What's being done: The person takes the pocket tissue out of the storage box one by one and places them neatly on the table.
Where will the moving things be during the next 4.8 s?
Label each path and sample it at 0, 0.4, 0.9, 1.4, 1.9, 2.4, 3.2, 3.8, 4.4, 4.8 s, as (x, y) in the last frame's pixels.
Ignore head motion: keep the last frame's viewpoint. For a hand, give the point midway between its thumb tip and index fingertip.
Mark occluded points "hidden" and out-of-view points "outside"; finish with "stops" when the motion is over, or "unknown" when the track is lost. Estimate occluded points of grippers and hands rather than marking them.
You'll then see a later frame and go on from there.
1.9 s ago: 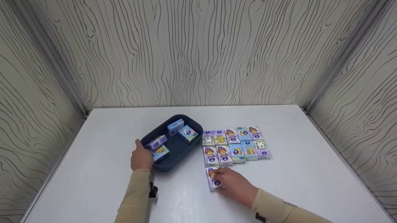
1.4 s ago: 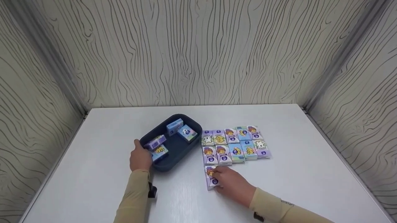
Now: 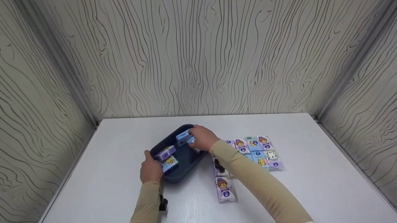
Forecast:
blue tissue pack with pink cartoon: (184, 136) (183, 138) (181, 139) (184, 142) (184, 137) (205, 142) (255, 191) (251, 197) (240, 189) (240, 188)
right hand: (195, 144) (191, 143) (187, 142) (192, 145) (192, 141) (211, 146) (260, 189) (259, 201) (247, 196) (246, 196)

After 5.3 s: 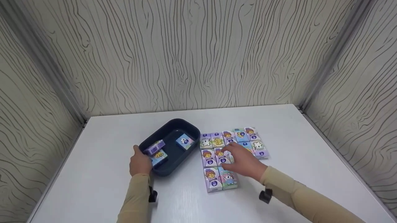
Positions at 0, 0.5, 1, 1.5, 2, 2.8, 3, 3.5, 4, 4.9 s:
blue tissue pack with white cartoon: (185, 141) (185, 141) (184, 141) (182, 141) (181, 142) (194, 134) (213, 141) (254, 163) (254, 181) (242, 175)
right hand: (225, 164) (191, 148) (189, 144) (187, 147) (186, 149) (199, 141) (217, 147) (256, 170) (256, 187) (246, 184)

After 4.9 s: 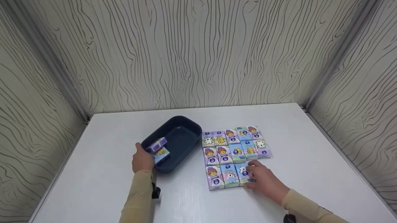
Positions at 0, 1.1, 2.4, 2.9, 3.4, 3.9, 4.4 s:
purple tissue pack with cartoon girl: (158, 145) (158, 145) (154, 148) (153, 152) (157, 153) (157, 151) (163, 146)
right hand: (248, 183) (217, 157) (164, 153) (162, 156) (165, 161) (166, 156) (168, 149)

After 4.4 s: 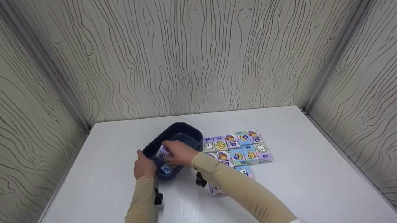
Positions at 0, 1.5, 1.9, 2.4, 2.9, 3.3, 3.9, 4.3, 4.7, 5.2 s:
purple tissue pack with cartoon girl: (164, 153) (261, 164) (267, 176) (263, 175) (260, 173) stops
right hand: (169, 156) (268, 162) (275, 176) (273, 182) (268, 182) (258, 168) (194, 163) (181, 165) (172, 168) (175, 170)

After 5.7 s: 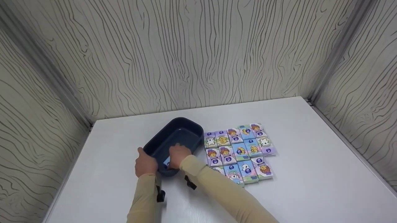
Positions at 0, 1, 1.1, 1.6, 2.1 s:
blue tissue pack with yellow cartoon: (169, 161) (235, 142) (248, 146) (281, 162) (277, 166)
right hand: (176, 165) (235, 148) (246, 152) (282, 167) (280, 172)

